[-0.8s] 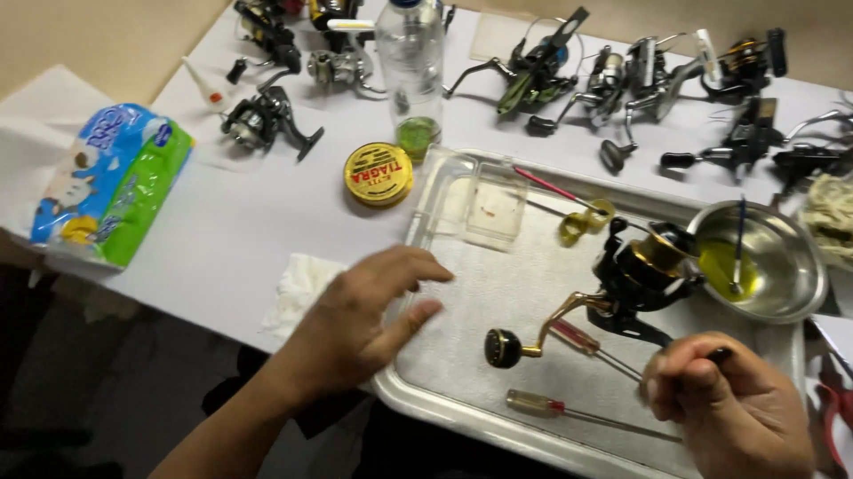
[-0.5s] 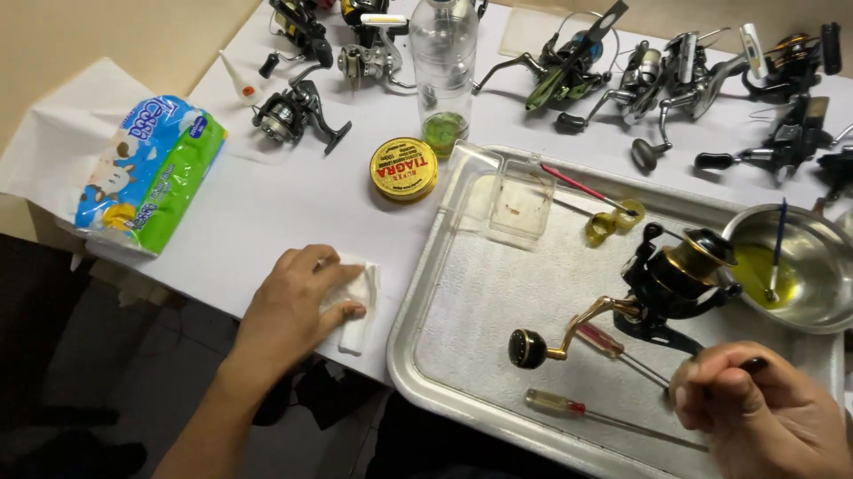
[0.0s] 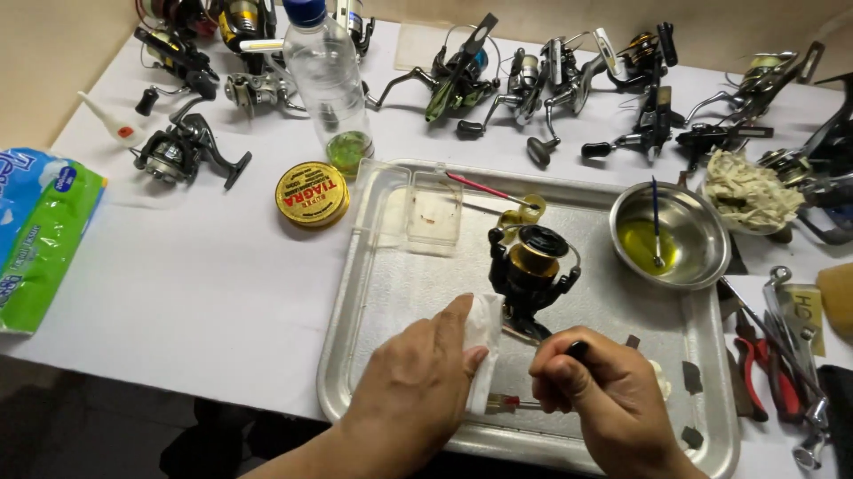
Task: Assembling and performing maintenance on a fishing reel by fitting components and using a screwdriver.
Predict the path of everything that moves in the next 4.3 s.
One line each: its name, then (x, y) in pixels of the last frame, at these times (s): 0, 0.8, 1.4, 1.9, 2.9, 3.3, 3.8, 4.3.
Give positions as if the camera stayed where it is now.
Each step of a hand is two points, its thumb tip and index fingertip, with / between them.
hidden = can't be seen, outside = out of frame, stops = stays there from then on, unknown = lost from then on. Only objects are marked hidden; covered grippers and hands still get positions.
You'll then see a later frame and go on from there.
black and gold fishing reel: (529, 277) (549, 279) (535, 310) (540, 296) (545, 277) (561, 277) (509, 327) (505, 325)
white folded tissue: (482, 341) (499, 334) (500, 318) (501, 305) (508, 364) (491, 286) (559, 293) (554, 297)
left hand: (480, 349)/(463, 295) (493, 313)/(479, 336) (530, 331)/(576, 319) (553, 377)/(553, 351) (520, 331)/(517, 400) (486, 297)/(481, 339) (535, 344)/(520, 345) (543, 341)/(507, 232)
right hand: (554, 359)/(539, 374) (584, 363)/(557, 392) (604, 409)/(581, 439) (627, 349)/(600, 387) (644, 316)/(610, 346) (664, 308)/(627, 343) (577, 311)/(560, 256) (556, 313)/(542, 318)

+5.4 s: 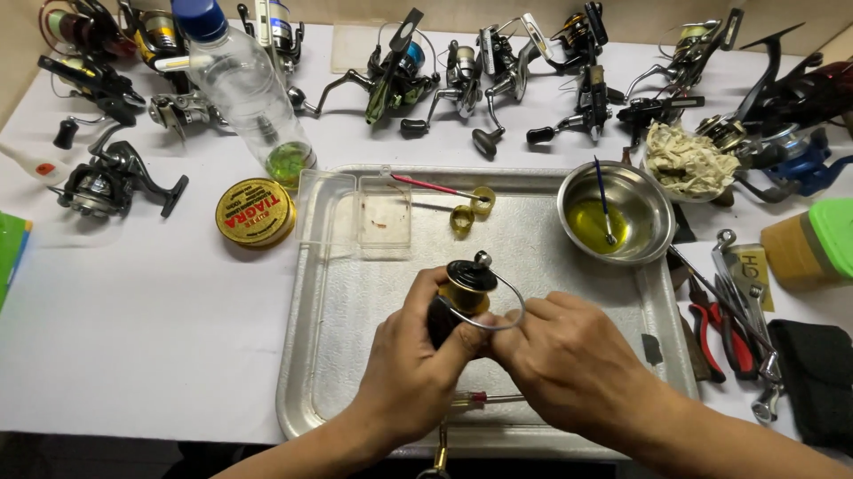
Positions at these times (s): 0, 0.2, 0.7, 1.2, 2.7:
black and gold fishing reel: (458, 311) (449, 317) (405, 299) (437, 299) (442, 288)
white folded tissue: (492, 316) (491, 321) (621, 318) (653, 278) (509, 306)
left hand: (481, 322)/(475, 292) (470, 313)/(462, 308) (423, 300)/(415, 288) (451, 309)/(434, 281) (507, 322)/(541, 314)
right hand: (493, 340)/(518, 354) (494, 357)/(484, 331) (638, 321)/(623, 317) (670, 268)/(679, 261) (520, 396)/(490, 360)

